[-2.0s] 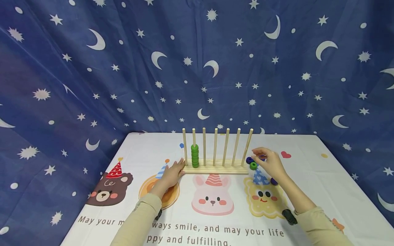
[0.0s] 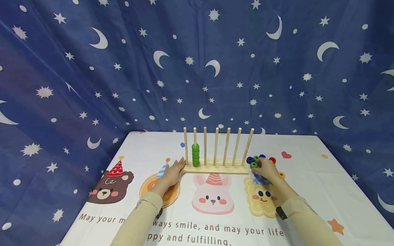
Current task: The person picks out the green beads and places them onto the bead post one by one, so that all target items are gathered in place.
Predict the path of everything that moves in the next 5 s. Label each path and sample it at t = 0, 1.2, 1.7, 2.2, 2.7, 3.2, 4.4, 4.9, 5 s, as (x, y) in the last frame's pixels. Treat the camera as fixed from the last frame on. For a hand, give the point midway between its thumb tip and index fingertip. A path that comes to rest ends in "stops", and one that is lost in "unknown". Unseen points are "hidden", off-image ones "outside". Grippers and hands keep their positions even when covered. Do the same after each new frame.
green bead: (254, 165) (256, 166) (255, 163) (256, 163) (255, 163) (253, 162) (237, 148) (224, 141) (220, 139)
right hand: (253, 166) (255, 167) (254, 165) (255, 164) (254, 164) (252, 162) (237, 148) (224, 141) (220, 140)

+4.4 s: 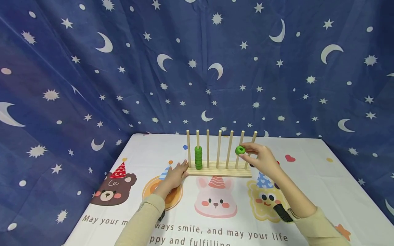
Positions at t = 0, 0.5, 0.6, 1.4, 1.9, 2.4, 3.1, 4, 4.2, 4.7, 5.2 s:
green bead: (240, 150) (227, 144) (223, 142) (205, 133) (200, 128) (198, 129) (198, 145) stops
right hand: (240, 151) (227, 144) (222, 143) (204, 133) (199, 129) (197, 129) (197, 129) (199, 129) (200, 127) (204, 126) (208, 131)

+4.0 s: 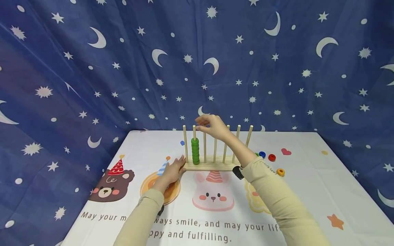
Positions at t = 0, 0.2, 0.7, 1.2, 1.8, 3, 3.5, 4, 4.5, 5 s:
right hand: (195, 124) (196, 123) (200, 122) (205, 127) (221, 137) (254, 154) (254, 152) (256, 155) stops

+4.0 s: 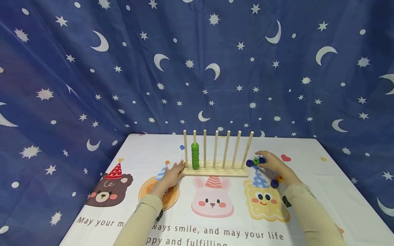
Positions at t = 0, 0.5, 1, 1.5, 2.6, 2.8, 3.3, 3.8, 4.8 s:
green bead: (256, 161) (256, 162) (256, 161) (256, 160) (255, 155) (254, 155) (254, 158) (253, 163) (236, 169)
right hand: (256, 160) (257, 163) (257, 163) (254, 162) (254, 155) (253, 155) (253, 158) (251, 164) (234, 168)

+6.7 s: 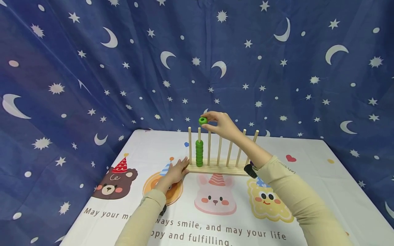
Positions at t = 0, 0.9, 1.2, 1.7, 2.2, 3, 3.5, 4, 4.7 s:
green bead: (203, 121) (200, 124) (199, 125) (200, 138) stops
right hand: (201, 122) (199, 126) (198, 127) (200, 126) (203, 124) (212, 120) (221, 130) (232, 146) (244, 170)

